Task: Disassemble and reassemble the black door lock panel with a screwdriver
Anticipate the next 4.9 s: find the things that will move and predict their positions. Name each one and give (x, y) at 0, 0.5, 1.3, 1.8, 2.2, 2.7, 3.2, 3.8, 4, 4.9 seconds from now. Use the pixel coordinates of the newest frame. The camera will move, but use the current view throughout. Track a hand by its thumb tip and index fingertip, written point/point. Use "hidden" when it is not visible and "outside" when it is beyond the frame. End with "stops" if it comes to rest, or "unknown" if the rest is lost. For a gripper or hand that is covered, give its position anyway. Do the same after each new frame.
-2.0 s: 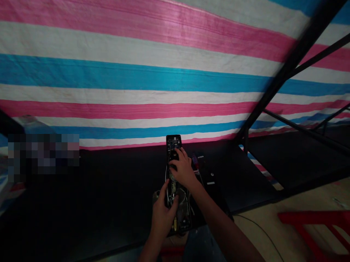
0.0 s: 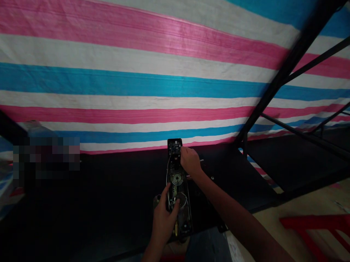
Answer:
left hand: (176, 199)/(170, 184) (176, 199)/(170, 185) (172, 184)/(168, 176) (173, 187)/(168, 177) (170, 186)/(168, 178) (168, 188)/(168, 179) (168, 189)/(167, 179) (170, 196)/(167, 179) (169, 196)/(168, 179) (169, 199)/(169, 180)
right hand: (182, 154)/(180, 154) (203, 157)/(201, 153) (185, 173)/(183, 167) stops

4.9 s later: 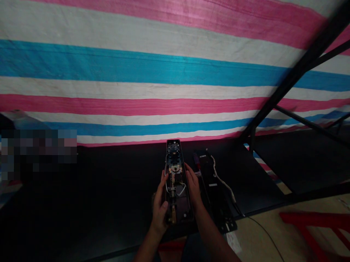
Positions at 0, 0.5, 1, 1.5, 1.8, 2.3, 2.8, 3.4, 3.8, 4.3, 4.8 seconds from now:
left hand: (165, 200)/(167, 177) (164, 196)/(166, 177) (163, 196)/(166, 177) (163, 192)/(165, 174) (163, 191)/(166, 176) (164, 189)/(166, 175) (164, 187)/(165, 176) (165, 187)/(165, 177) stops

